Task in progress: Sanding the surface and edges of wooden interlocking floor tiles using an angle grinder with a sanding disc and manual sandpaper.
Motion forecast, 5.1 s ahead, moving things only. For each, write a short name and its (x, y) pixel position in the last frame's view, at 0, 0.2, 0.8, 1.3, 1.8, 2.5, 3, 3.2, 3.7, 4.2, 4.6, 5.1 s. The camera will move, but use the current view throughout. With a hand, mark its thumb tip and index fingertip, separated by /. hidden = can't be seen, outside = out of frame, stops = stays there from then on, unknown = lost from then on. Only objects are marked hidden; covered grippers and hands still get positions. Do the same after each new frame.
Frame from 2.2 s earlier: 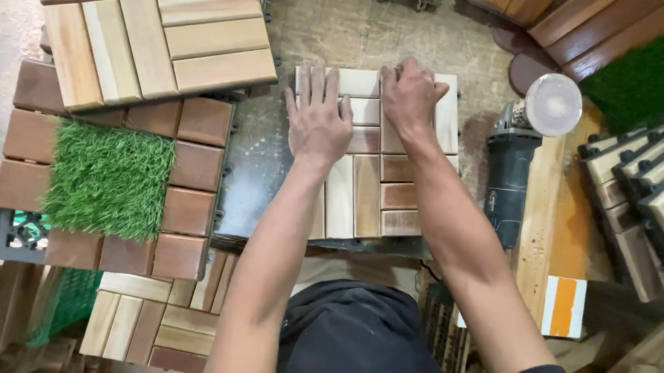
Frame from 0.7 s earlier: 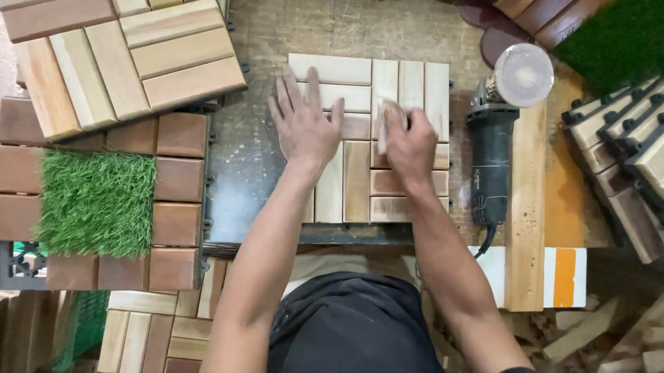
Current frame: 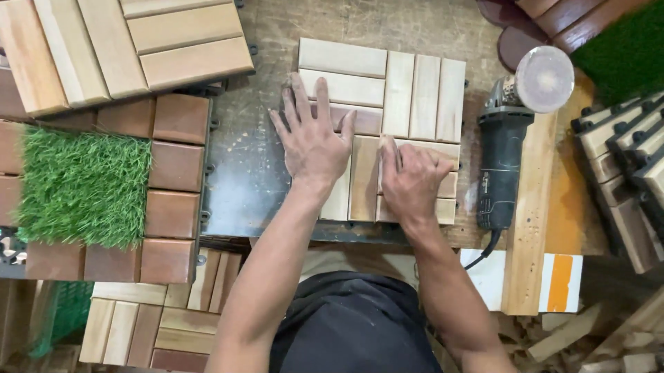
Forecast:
pale wooden slat floor tile: (380, 137) (381, 136) (380, 138) (380, 137) (379, 138) (381, 139) (382, 141) (381, 140) (382, 139) (383, 140) (382, 139) (363, 128)
small folded piece of sandpaper: (386, 148) (385, 188) (391, 125) (390, 79) (387, 157) (400, 207) (393, 53) (391, 71) (385, 164) (404, 247) (424, 232) (349, 282)
left hand: (357, 112)/(322, 82) (356, 112)/(321, 83) (356, 121)/(333, 85) (356, 118)/(333, 84) (355, 118)/(332, 81) (358, 122)/(330, 84) (357, 121)/(330, 87) (357, 119)/(330, 85) (358, 118)/(330, 87) (351, 149)/(322, 111) (339, 220)/(298, 188) (329, 112)/(281, 81)
right hand: (384, 148)/(392, 161) (380, 188)/(390, 204) (395, 112)/(399, 126) (396, 61)/(401, 82) (386, 158)/(392, 168) (405, 204)/(406, 213) (389, 41)/(398, 52) (389, 60)/(395, 76) (380, 163)/(389, 172) (408, 247)/(408, 244) (433, 223)/(426, 232) (350, 277)/(363, 289)

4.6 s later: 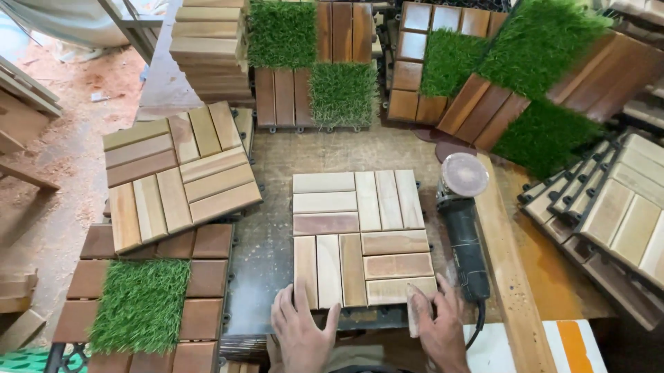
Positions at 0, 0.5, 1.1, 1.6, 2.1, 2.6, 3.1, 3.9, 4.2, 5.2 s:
pale wooden slat floor tile: (360, 232) (344, 225) (344, 220) (347, 210) stops
small folded piece of sandpaper: (414, 307) (352, 365) (386, 240) (341, 224) (355, 258) (360, 270) (349, 240) (322, 230) (342, 273) (352, 295)
left hand: (336, 305)/(298, 280) (317, 218)/(282, 203) (331, 254)/(293, 237) (322, 236)/(298, 220) (320, 235)/(296, 220) (313, 237)/(298, 223) (306, 235)/(295, 219) stops
right hand: (417, 296)/(417, 308) (352, 359)/(367, 371) (385, 238)/(387, 236) (333, 224)/(341, 224) (349, 255)/(355, 257) (353, 270)/(361, 275) (339, 235)/(347, 237) (315, 233)/(323, 236) (335, 273)/(341, 278) (346, 297)/(351, 300)

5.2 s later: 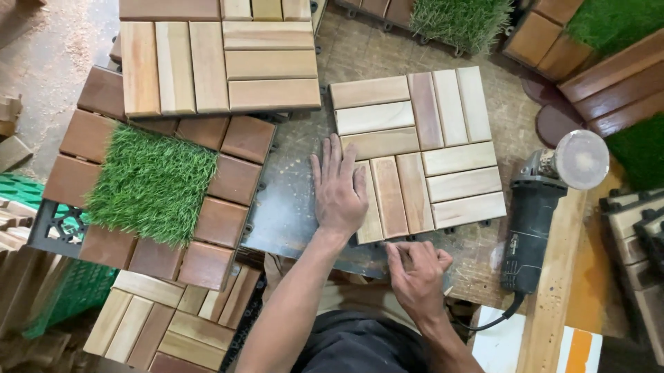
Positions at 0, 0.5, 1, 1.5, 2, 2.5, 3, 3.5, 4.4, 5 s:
pale wooden slat floor tile: (420, 151) (422, 151) (422, 152) (420, 160) (404, 196) (419, 177) stops
small folded piece of sandpaper: (393, 249) (378, 165) (415, 255) (475, 225) (398, 301) (402, 253) (402, 209) (402, 218) (404, 237) (392, 257)
left hand: (361, 170)/(353, 144) (363, 167)/(355, 144) (382, 174)/(357, 146) (382, 234)/(360, 185) (392, 163)/(370, 133) (423, 146)/(414, 109) (405, 140)/(385, 103) (406, 136)/(386, 101) stops
right hand: (387, 249)/(391, 254) (372, 163)/(376, 164) (413, 255)/(410, 259) (476, 220)/(479, 227) (400, 300)/(394, 299) (400, 254)/(393, 251) (399, 205)/(403, 209) (398, 215)/(400, 220) (398, 235)/(401, 238) (390, 241)/(393, 230)

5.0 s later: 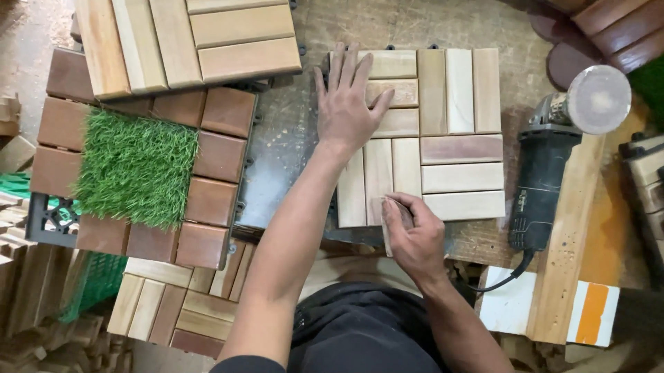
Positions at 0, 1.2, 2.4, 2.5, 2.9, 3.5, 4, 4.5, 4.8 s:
pale wooden slat floor tile: (419, 137) (419, 138) (416, 139) (402, 142) (393, 151) (412, 131) stops
small folded piece of sandpaper: (388, 223) (377, 166) (476, 208) (451, 229) (393, 281) (407, 179) (400, 175) (411, 197) (394, 128)
left hand: (393, 90)/(372, 56) (369, 78)/(371, 61) (388, 219)/(359, 171) (382, 199)/(350, 155) (362, 128)/(342, 105) (403, 84)/(400, 55) (373, 78)/(347, 48) (374, 79)/(353, 52) (370, 79)/(352, 53)
right hand: (385, 206)/(388, 194) (374, 167)/(374, 162) (485, 203)/(481, 209) (456, 225)/(452, 229) (400, 277)/(394, 281) (401, 178)/(406, 180) (395, 172)/(396, 177) (406, 195)/(409, 194) (394, 122)/(396, 130)

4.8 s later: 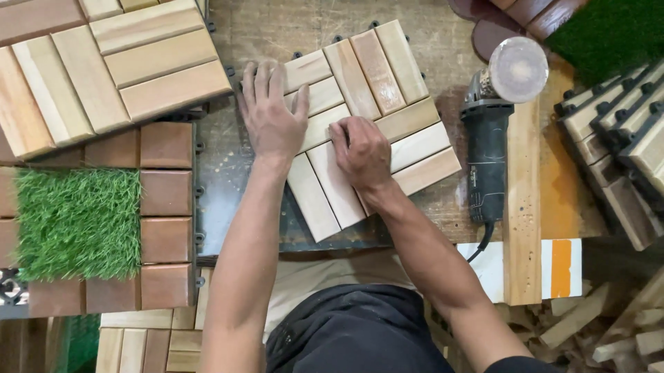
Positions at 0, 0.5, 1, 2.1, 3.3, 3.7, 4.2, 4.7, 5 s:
pale wooden slat floor tile: (358, 127) (356, 128) (357, 128) (357, 128) (358, 130) (349, 148) (357, 138) stops
small folded piece of sandpaper: (335, 131) (371, 215) (333, 204) (325, 188) (434, 167) (412, 231) (355, 252) (324, 171) (332, 190)
left hand: (304, 87)/(280, 65) (304, 86)/(281, 65) (304, 86)/(279, 65) (288, 85)/(283, 66) (360, 226)/(321, 184) (323, 191)/(281, 160) (344, 105)/(309, 74) (347, 99)/(320, 67) (346, 99)/(321, 67)
right hand: (333, 125)/(338, 132) (367, 216)/(370, 215) (331, 203)/(331, 201) (321, 187)/(323, 186) (434, 157)/(446, 163) (413, 227)/(418, 229) (359, 250)/(358, 248) (317, 170)/(321, 173) (327, 190)/(331, 193)

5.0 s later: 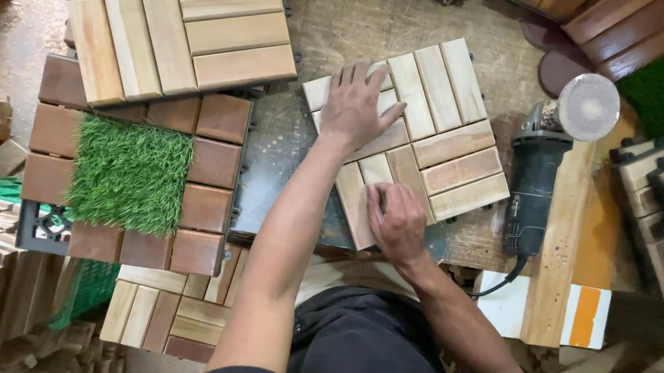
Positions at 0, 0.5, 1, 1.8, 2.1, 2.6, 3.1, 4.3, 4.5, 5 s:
small folded piece of sandpaper: (373, 192) (372, 191) (378, 215) (400, 177) (396, 169) (402, 197) (399, 192) (455, 194) (440, 194) (413, 138)
left hand: (404, 105)/(386, 69) (404, 105)/(385, 70) (400, 101)/(384, 71) (400, 100)/(385, 71) (399, 99)/(385, 70) (400, 100)/(386, 71) (396, 101)/(382, 74) (399, 130)/(382, 86) (386, 160)/(369, 119) (389, 174)/(358, 133)
right hand: (369, 190)/(372, 194) (366, 188)/(372, 193) (373, 213)/(378, 215) (394, 172)/(399, 178) (392, 164)/(397, 173) (398, 194)/(402, 196) (395, 189)/(397, 192) (461, 183)/(466, 183) (444, 190)/(450, 186) (415, 134)/(419, 138)

